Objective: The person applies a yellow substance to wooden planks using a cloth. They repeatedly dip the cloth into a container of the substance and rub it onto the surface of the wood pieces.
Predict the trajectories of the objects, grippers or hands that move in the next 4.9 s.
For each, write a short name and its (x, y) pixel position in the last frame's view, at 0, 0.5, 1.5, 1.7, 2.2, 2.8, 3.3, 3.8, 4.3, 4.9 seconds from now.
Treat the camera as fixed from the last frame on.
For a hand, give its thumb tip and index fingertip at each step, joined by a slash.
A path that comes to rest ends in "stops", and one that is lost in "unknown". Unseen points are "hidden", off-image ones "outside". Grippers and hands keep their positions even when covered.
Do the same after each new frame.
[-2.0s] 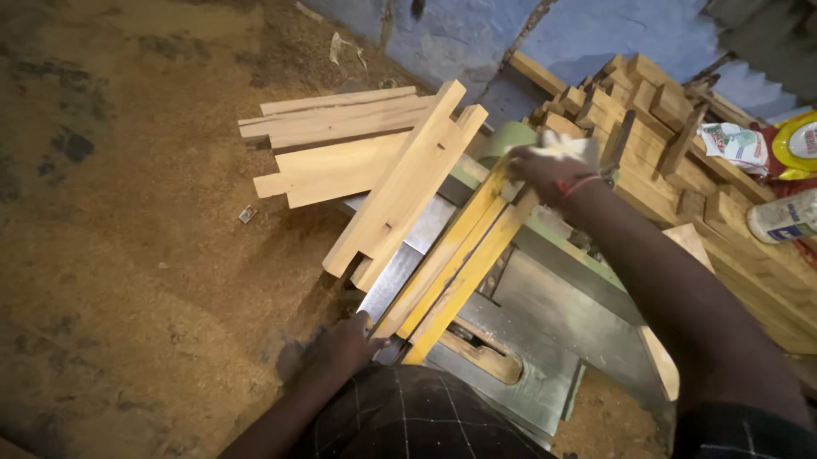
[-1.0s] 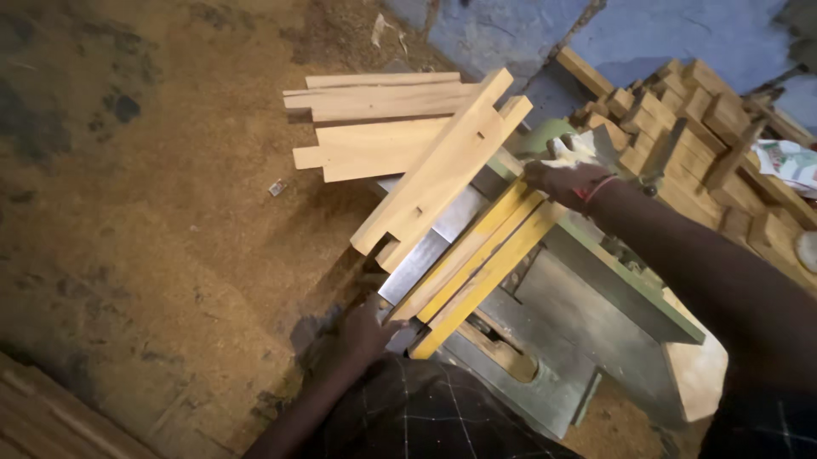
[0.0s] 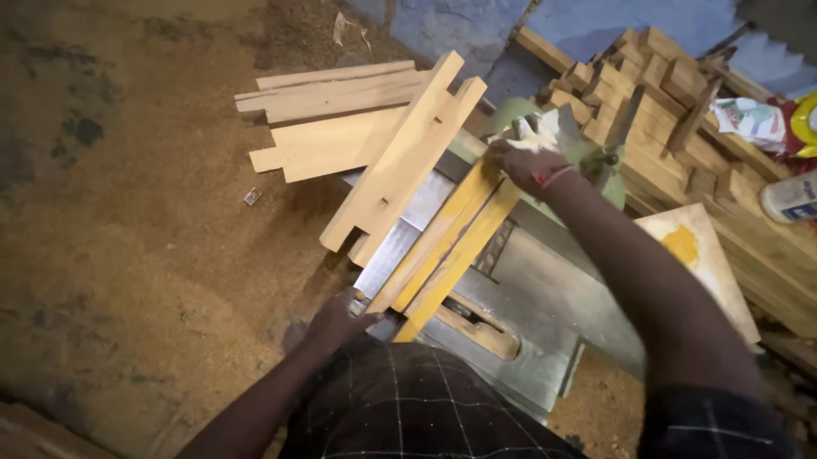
notched wooden plank with yellow putty: (452, 249) (453, 249) (447, 240) (449, 241) (468, 234) (493, 241) (479, 244) (473, 249) (471, 262) (475, 262)
large flat putty scraper: (543, 133) (535, 131) (506, 311) (505, 321) (508, 317) (500, 321) (482, 308) (494, 310) (512, 296) (507, 280)
left hand: (380, 318)/(361, 297) (381, 319)/(361, 297) (370, 324)/(358, 287) (375, 328)/(360, 290) (388, 327)/(362, 297) (391, 347)/(385, 320) (369, 350)/(354, 332) (377, 341)/(378, 340) (381, 350)/(374, 331) (388, 354)/(383, 331)
right hand: (500, 164)/(490, 157) (505, 170)/(503, 164) (496, 320)/(512, 308) (495, 326)/(510, 316) (498, 324)/(511, 310) (489, 332)/(502, 316) (473, 320)/(486, 306) (509, 298)/(501, 287) (507, 308)/(514, 290) (492, 293)/(504, 274)

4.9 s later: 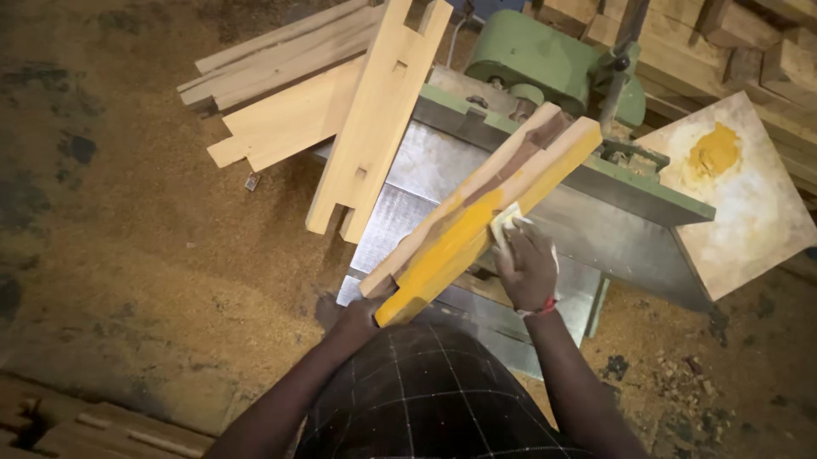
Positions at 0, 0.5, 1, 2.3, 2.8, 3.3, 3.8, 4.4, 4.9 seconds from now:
notched wooden plank with yellow putty: (477, 217) (477, 217) (477, 218) (474, 220) (476, 220) (474, 219) (497, 230) stops
large flat putty scraper: (513, 232) (514, 230) (523, 230) (541, 239) (502, 283) (506, 319) (508, 313) (499, 318) (510, 316)
small flat putty scraper: hidden hidden hidden hidden hidden hidden (505, 301) (522, 237) (509, 231)
left hand: (402, 327)/(395, 303) (397, 327)/(394, 310) (403, 330)/(397, 306) (411, 333)/(402, 315) (421, 336)/(404, 320) (418, 346)/(396, 322) (516, 332)/(513, 302) (501, 248)/(521, 226) (491, 232)/(492, 232)
right hand: (499, 248)/(509, 226) (491, 250)/(503, 228) (510, 251)/(514, 230) (527, 248)/(539, 229) (490, 296)/(490, 286) (522, 308)/(509, 300) (524, 302)/(514, 301) (501, 314)/(497, 313) (504, 319)/(503, 318)

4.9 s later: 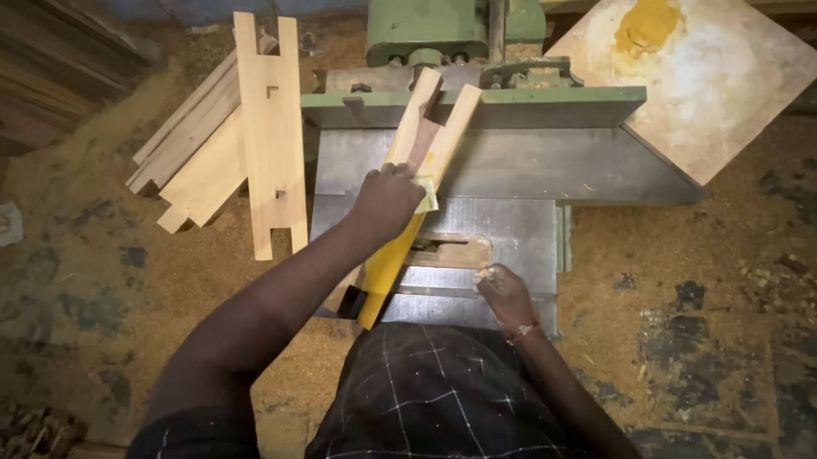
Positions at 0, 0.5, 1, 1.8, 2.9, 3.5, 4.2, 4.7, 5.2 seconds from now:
large flat putty scraper: (484, 277) (480, 267) (440, 251) (474, 221) (437, 228) (437, 228) (438, 259) (435, 253) (474, 273)
small flat putty scraper: (425, 195) (414, 191) (431, 233) hidden hidden hidden hidden (413, 194) (426, 190)
left hand: (407, 203)/(410, 202) (396, 195)/(404, 194) (430, 243)/(440, 241) (357, 293)/(345, 266) (352, 292)/(343, 265) (348, 292)/(343, 265) (402, 279)/(395, 239) (398, 234)/(404, 185) (410, 216)/(414, 190)
right hand: (478, 281)/(478, 281) (473, 276)/(473, 271) (450, 267)/(451, 246) (468, 236)/(474, 224) (432, 246)/(438, 220) (436, 248)/(442, 227) (446, 250)/(444, 245) (433, 261)/(434, 254) (467, 277)/(472, 278)

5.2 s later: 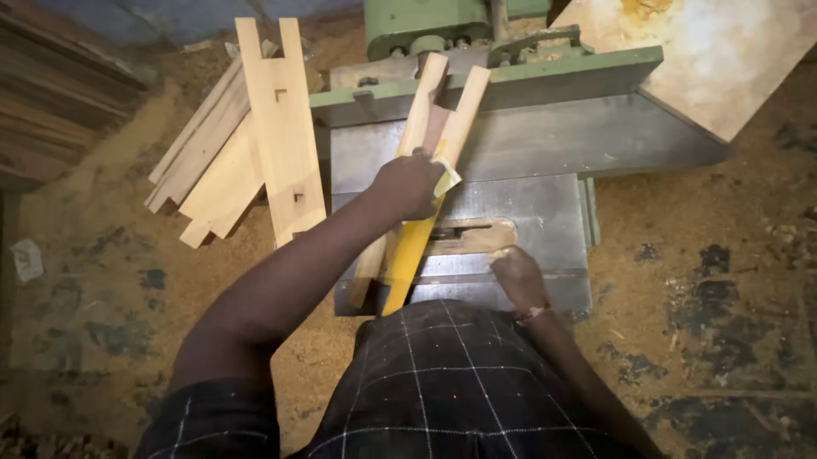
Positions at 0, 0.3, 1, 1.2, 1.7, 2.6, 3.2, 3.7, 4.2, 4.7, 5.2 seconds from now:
large flat putty scraper: (498, 258) (487, 259) (487, 262) (485, 263) (480, 261) (501, 237) (481, 219) (458, 189) (462, 187) (480, 199) (460, 191)
small flat putty scraper: (444, 177) (440, 182) (435, 189) (434, 193) (448, 230) hidden hidden hidden hidden hidden hidden
left hand: (431, 205)/(432, 178) (418, 212)/(423, 193) (409, 212)/(415, 199) (411, 225)/(414, 207) (432, 256)/(431, 235) (379, 291)/(357, 266) (388, 298)/(382, 281) (392, 301)/(385, 276) stops
right hand: (492, 262)/(496, 263) (482, 264)/(483, 260) (482, 268)/(484, 263) (481, 269)/(483, 264) (475, 270)/(473, 264) (493, 246)/(494, 219) (478, 243)/(484, 211) (461, 211)/(453, 183) (458, 211)/(455, 183) (471, 230)/(472, 192) (462, 218)/(445, 197)

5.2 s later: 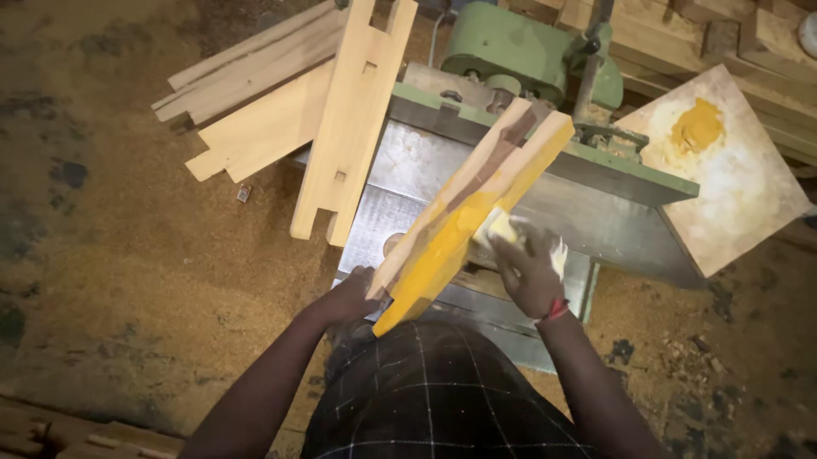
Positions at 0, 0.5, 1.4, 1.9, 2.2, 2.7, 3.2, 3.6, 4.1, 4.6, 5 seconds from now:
notched wooden plank with yellow putty: (467, 217) (466, 217) (470, 212) (447, 207) (441, 200) (441, 200) (445, 208) stops
large flat putty scraper: (508, 235) (515, 234) (498, 270) (470, 289) (451, 292) (400, 249) hidden hidden hidden hidden hidden
small flat putty scraper: hidden hidden hidden hidden (355, 264) (375, 217) (420, 177) (436, 172) (431, 178) (429, 181) (418, 170)
left hand: (384, 304)/(376, 272) (380, 304)/(375, 272) (386, 302)/(383, 282) (363, 293)/(362, 288) (364, 278)/(360, 265) (384, 252)/(392, 221) (411, 199)/(426, 164) (420, 189)/(445, 165) (412, 194)/(436, 176) (407, 192)/(432, 179) (398, 183)/(422, 166)
right hand: (497, 259)/(493, 235) (500, 255)/(498, 233) (490, 288)/(496, 269) (483, 282)/(471, 279) (467, 280)/(458, 285) (401, 247)/(402, 243) (402, 276)/(441, 261) (402, 275)/(435, 256) (400, 275)/(440, 255) (402, 276)/(439, 257) (403, 275)/(435, 259)

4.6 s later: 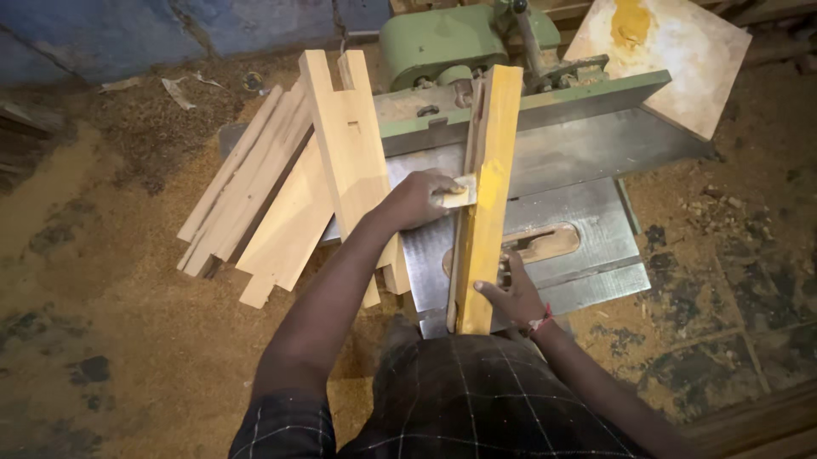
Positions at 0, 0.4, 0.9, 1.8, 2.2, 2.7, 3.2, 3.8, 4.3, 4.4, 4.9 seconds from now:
large flat putty scraper: hidden hidden hidden hidden hidden hidden hidden (495, 280) (500, 275) (507, 234) (510, 183)
small flat putty scraper: (457, 193) (444, 189) (455, 196) (449, 188) (456, 196) (464, 201) (436, 196) (465, 259) (461, 262) (468, 264) hidden
left hand: (444, 212)/(458, 189) (433, 209)/(445, 184) (448, 219)/(456, 186) (448, 211)/(447, 177) (458, 219)/(456, 187) (463, 223)/(462, 197) (445, 215)/(436, 188) (480, 269)/(477, 260) (475, 266)/(472, 257) (482, 272)/(475, 264) (487, 288)/(486, 276)
right hand: (478, 285)/(496, 250) (479, 284)/(493, 254) (477, 285)/(492, 254) (477, 285)/(493, 252) (477, 284)/(487, 252) (480, 287)/(489, 249) (480, 287)/(487, 252) (496, 273)/(502, 261) (512, 284)/(492, 252) (515, 251)/(507, 224) (514, 211)/(503, 189)

